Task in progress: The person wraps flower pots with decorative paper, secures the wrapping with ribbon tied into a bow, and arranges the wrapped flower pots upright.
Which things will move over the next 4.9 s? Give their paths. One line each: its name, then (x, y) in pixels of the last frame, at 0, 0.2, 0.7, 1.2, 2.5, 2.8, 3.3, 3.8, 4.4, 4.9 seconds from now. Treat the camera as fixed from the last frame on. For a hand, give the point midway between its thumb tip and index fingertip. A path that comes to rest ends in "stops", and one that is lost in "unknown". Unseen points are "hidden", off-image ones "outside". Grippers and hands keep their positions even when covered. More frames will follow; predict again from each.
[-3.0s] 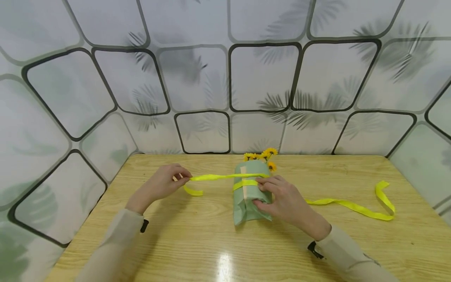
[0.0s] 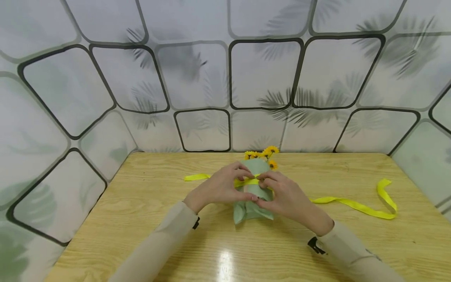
yellow ribbon: (251, 182) (252, 181) (256, 181) (256, 179) (258, 178) (259, 178) (260, 178) stops
left hand: (254, 188) (254, 189) (254, 190) (255, 190) (256, 182) (256, 180) (255, 179) (253, 176) (250, 173) (254, 174)
right hand: (258, 197) (259, 197) (267, 186) (264, 180) (262, 177) (265, 180) (265, 181) (267, 177) (264, 180) (267, 178)

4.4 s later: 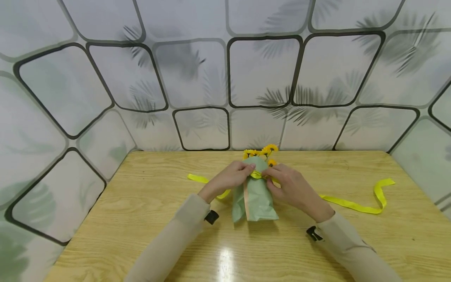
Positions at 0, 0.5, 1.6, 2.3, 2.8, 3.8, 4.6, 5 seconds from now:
left hand: (250, 172) (254, 173) (246, 178) (234, 182) (231, 185) (233, 192) (239, 176) (253, 184)
right hand: (264, 179) (267, 177) (273, 178) (283, 190) (284, 191) (282, 170) (275, 174) (278, 176)

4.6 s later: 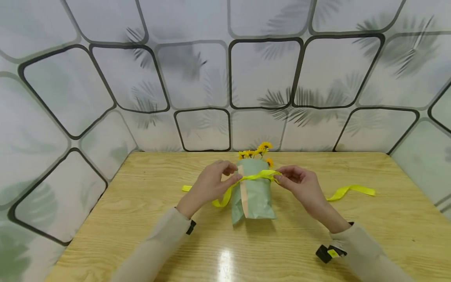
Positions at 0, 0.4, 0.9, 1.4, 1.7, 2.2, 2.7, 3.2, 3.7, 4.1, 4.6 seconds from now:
left hand: (240, 177) (254, 184) (253, 185) (253, 184) (250, 181) (248, 180) (246, 178) (255, 184) (244, 181) (241, 180) (251, 189)
right hand: (276, 175) (279, 177) (288, 192) (292, 195) (297, 196) (301, 200) (300, 199) (282, 193) (286, 196) (290, 203) (291, 212)

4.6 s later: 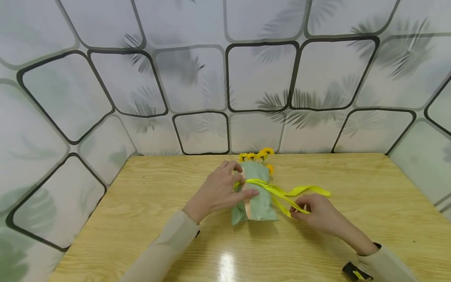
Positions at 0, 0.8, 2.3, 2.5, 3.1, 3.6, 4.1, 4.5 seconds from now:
left hand: (249, 191) (253, 193) (254, 196) (252, 199) (242, 183) (234, 187) (231, 192) (227, 189)
right hand: (290, 214) (301, 196) (346, 179) (324, 182) (271, 192) (272, 195) (272, 196) (264, 196)

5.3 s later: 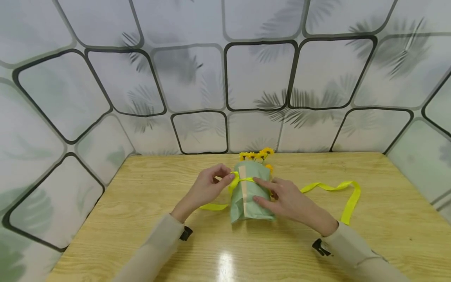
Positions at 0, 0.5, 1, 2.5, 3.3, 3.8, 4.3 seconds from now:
left hand: (233, 177) (242, 171) (239, 171) (232, 171) (232, 174) stops
right hand: (253, 189) (252, 189) (257, 188) (353, 185) (328, 149) (288, 143) (244, 171)

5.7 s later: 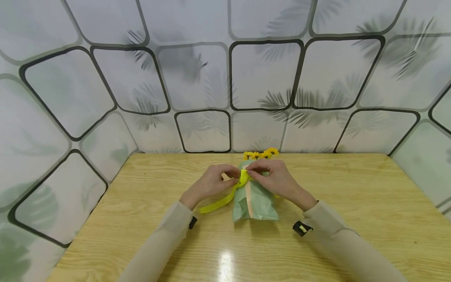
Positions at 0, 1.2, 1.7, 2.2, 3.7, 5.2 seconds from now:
left hand: (240, 178) (227, 177) (239, 190) (247, 182) (239, 169) (230, 167)
right hand: (247, 172) (250, 169) (253, 169) (249, 167) (249, 173) (276, 176)

